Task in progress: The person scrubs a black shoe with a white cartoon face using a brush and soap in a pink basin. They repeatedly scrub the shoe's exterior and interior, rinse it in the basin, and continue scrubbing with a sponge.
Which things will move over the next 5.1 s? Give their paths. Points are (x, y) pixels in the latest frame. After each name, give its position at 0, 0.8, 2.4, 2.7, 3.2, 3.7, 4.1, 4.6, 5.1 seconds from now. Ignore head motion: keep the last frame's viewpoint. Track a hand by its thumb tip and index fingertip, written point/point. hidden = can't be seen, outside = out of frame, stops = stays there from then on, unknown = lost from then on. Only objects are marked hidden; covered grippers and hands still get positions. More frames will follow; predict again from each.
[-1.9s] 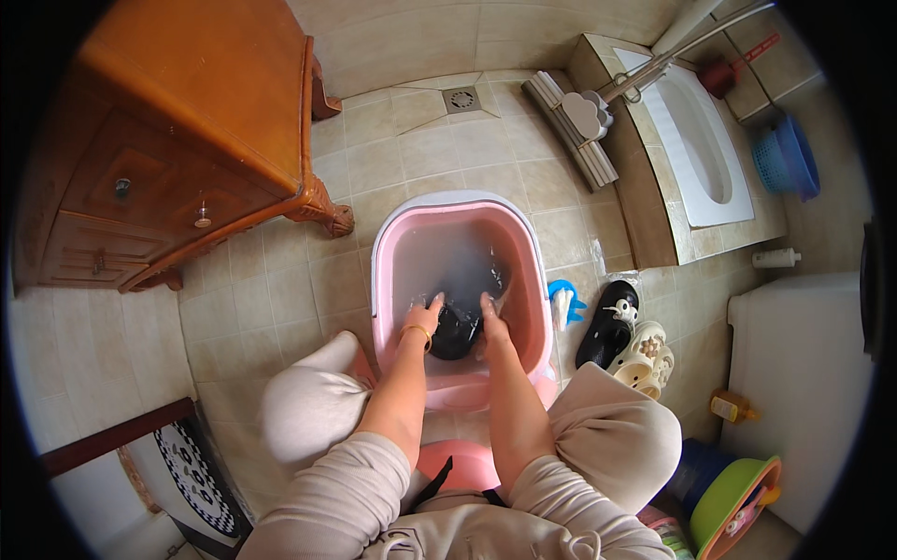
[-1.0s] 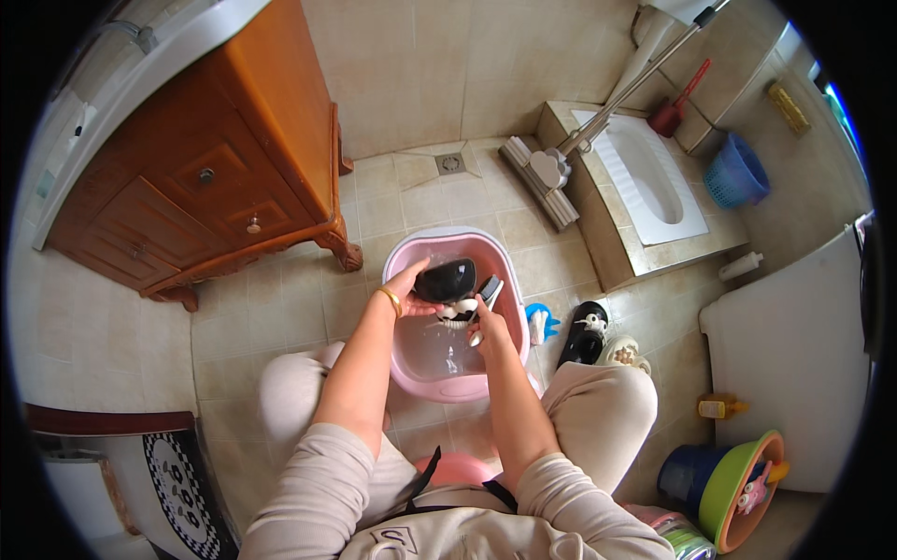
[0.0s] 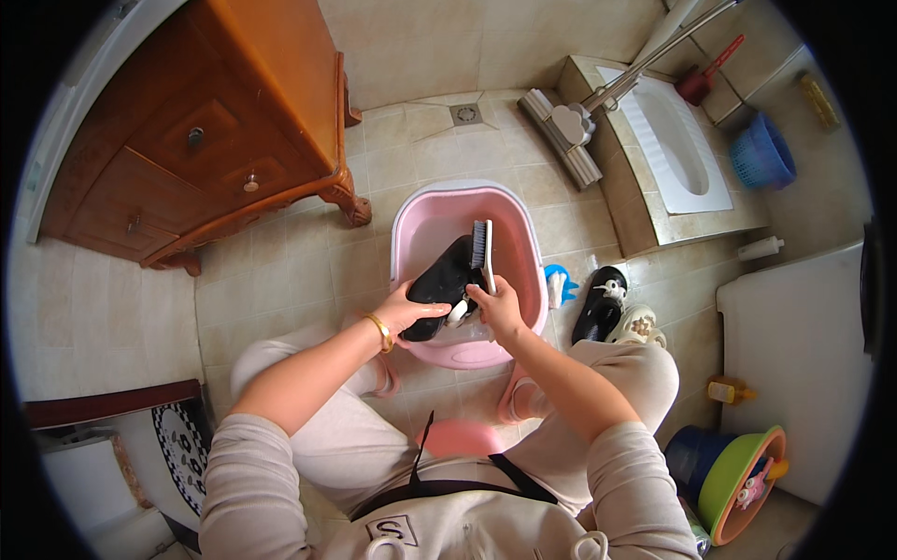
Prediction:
black clog with white cartoon eyes: (440, 290) (444, 303) (441, 307) (445, 304) (448, 301) (455, 263) (455, 271) (454, 263) (470, 266)
white scrub brush: (484, 255) (462, 277) (457, 282) (484, 263) (494, 263) (496, 229) (491, 249) (476, 249) (497, 232)
left hand: (451, 306)/(432, 286) (435, 333)/(428, 296) (437, 340)/(428, 299) (435, 331)/(425, 296) (437, 322)/(425, 297) (457, 304)/(434, 267) (458, 270)/(421, 255) (463, 267)/(425, 253) (481, 276)/(451, 254)
right hand: (468, 284)/(476, 286) (481, 309)/(469, 289) (470, 320)/(464, 288) (491, 302)/(488, 275) (495, 288)/(495, 270) (476, 270)/(492, 241) (477, 278)/(486, 264) (483, 277)/(480, 263) (493, 266)/(492, 246)

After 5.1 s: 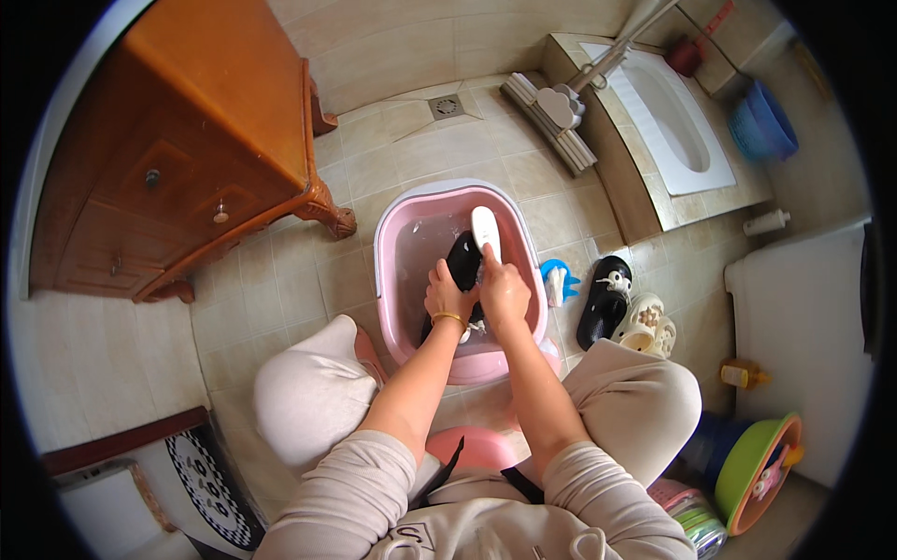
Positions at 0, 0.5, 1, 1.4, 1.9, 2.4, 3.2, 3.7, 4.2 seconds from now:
black clog with white cartoon eyes: (461, 273) (458, 278) (428, 292) (427, 301) (450, 302) (436, 283) (426, 294) (431, 283) (430, 286)
white scrub brush: (486, 235) (492, 236) (456, 252) (463, 267) (473, 254) (477, 260) (466, 289) (413, 274) (413, 280)
left hand: (474, 282)/(440, 262) (465, 293)/(435, 260) (426, 275)/(399, 239) (434, 286)/(403, 261) (454, 285)/(423, 260) (427, 276)/(404, 250) (405, 294)/(395, 271) (400, 288)/(389, 269) (400, 287)/(390, 271)
right hand: (485, 273)/(482, 251) (498, 267)/(497, 248) (462, 278)/(463, 262) (476, 290)/(473, 276) (480, 290)/(474, 268) (480, 294)/(477, 273) (476, 303)/(476, 288) (424, 315)/(421, 291) (427, 325)/(420, 293)

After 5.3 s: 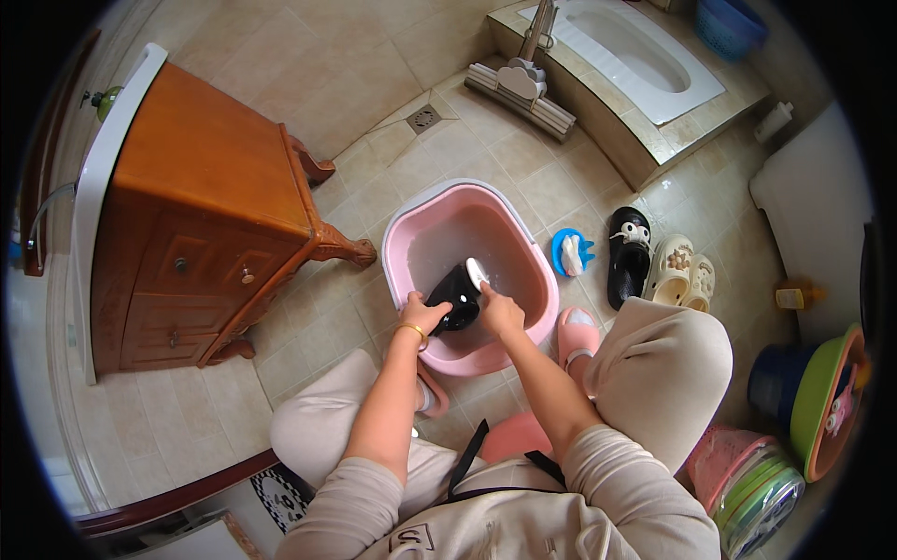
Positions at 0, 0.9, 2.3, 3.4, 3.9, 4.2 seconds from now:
black clog with white cartoon eyes: (454, 297) (461, 286) (468, 277) (452, 271) (460, 247) (437, 221)
white scrub brush: (478, 276) (478, 247) (504, 255) (502, 250) hidden hidden
left hand: (448, 307)/(419, 299) (468, 323)/(448, 291) (448, 285)/(433, 282) (439, 277)/(438, 285) (453, 273)/(442, 257) (427, 257)/(402, 226)
right hand: (493, 304)/(486, 286) (492, 281)/(484, 255) (487, 278)/(500, 253) (502, 278)/(506, 262) (478, 273)/(482, 247) (458, 257)/(464, 224)

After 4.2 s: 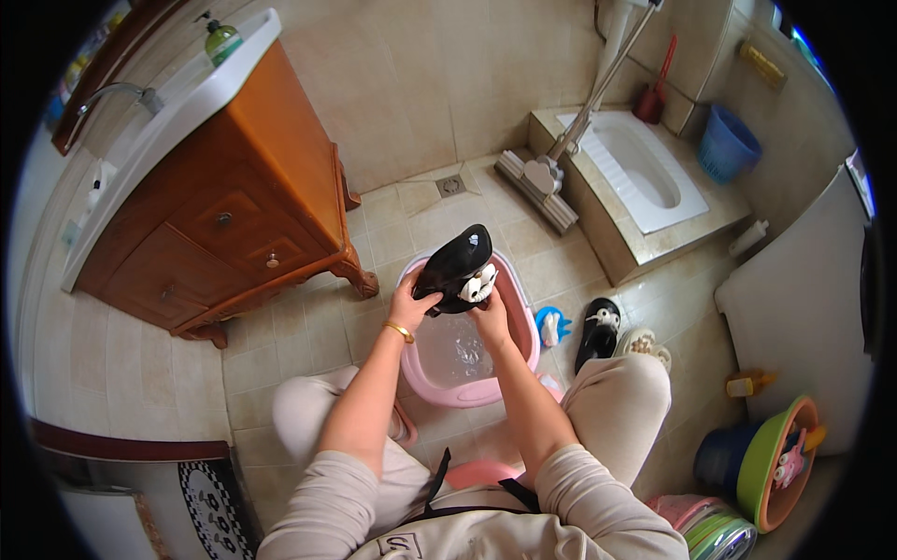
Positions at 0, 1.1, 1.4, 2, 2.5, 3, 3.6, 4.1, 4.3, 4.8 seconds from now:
black clog with white cartoon eyes: (455, 270) (448, 258) (455, 251) (459, 261) (465, 241) (474, 225) (448, 236) (456, 246) stops
left hand: (441, 296)/(427, 266) (418, 264)/(423, 252) (418, 261)/(413, 254) (438, 276)/(430, 257) (447, 284)/(435, 270) (416, 244)/(456, 239) (436, 257)/(445, 250) (443, 268)/(452, 259) (440, 268)/(449, 258) (432, 260)/(444, 252)
right hand: (464, 304)/(475, 279) (471, 300)/(475, 251) (467, 281)/(476, 264) (463, 286)/(475, 269) (465, 277)/(496, 242) (466, 288)/(503, 245) (476, 297)/(481, 263) (482, 262)/(491, 235) (479, 264)/(489, 242) (473, 270)/(483, 248)

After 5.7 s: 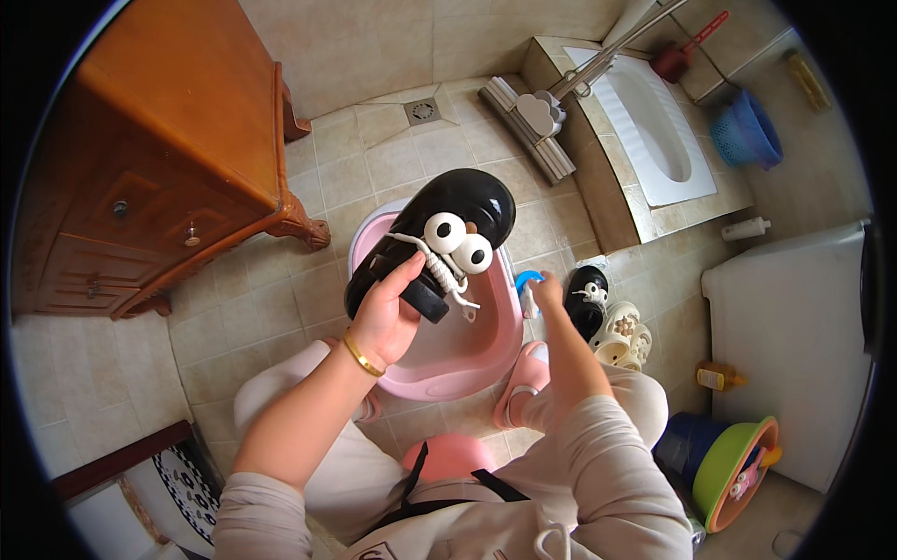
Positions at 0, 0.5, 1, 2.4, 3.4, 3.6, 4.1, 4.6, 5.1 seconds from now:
black clog with white cartoon eyes: (433, 245) (431, 239) (398, 252) (405, 253) (403, 245) (424, 229) (393, 210) stops
small white soapy sponge: (531, 298) (538, 269) (548, 222) (433, 264) (484, 251) (468, 259) (430, 278) (418, 287) (434, 284)
left hand: (420, 255)/(429, 237) (415, 250)/(425, 234) (407, 267)/(416, 258) (467, 312)/(462, 273) (426, 308)/(448, 256) (334, 243)/(439, 246) (331, 223)/(380, 197) (337, 232)/(372, 205) (391, 276)/(405, 234)
right hand: (528, 278)/(542, 270) (524, 293)/(535, 285) (565, 209)/(551, 198) (461, 268)/(436, 234) (491, 275)/(466, 233) (427, 315)/(395, 295) (444, 296)/(425, 273) (443, 296)/(417, 274) (461, 294)/(439, 269)

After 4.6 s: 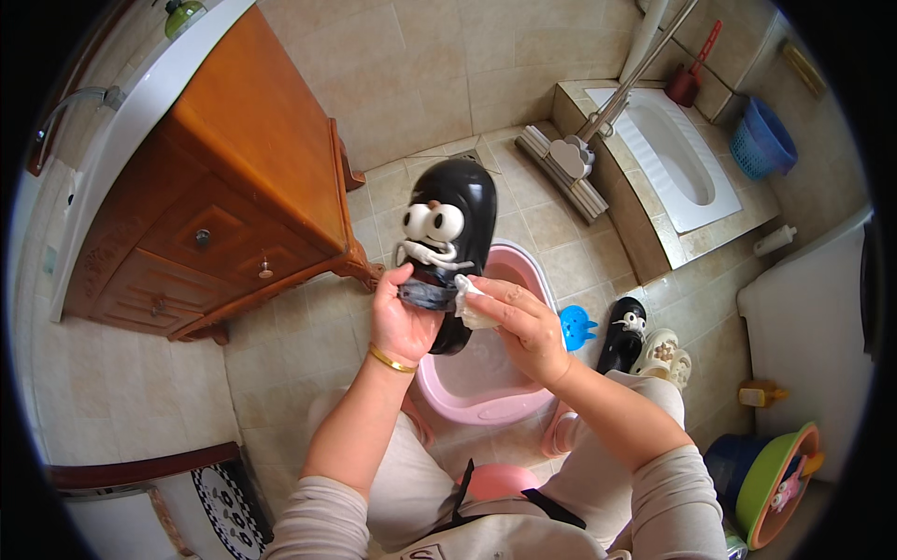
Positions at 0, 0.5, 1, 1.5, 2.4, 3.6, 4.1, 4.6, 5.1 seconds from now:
black clog with white cartoon eyes: (447, 245) (444, 245) (445, 266) (462, 265) (450, 283) (471, 273) (491, 275) (476, 266) (455, 259)
small white soapy sponge: (471, 301) (486, 297) (469, 293) (482, 276) (480, 266) (537, 234) (540, 237) (503, 266) (458, 300)
left hand: (403, 264)/(431, 243) (449, 298)/(459, 264) (487, 329)/(490, 287) (473, 311)/(473, 280) (494, 333)/(493, 299) (454, 299)/(463, 279) (451, 298)/(476, 280) (419, 283)/(450, 264) (388, 271)/(416, 251)
right hand: (491, 315)/(470, 294) (506, 313)/(487, 291) (490, 315)/(467, 286) (513, 287)/(490, 262) (509, 276)/(484, 250) (543, 256)/(520, 218) (548, 248)/(540, 209) (515, 273)/(505, 235) (476, 314)/(452, 286)

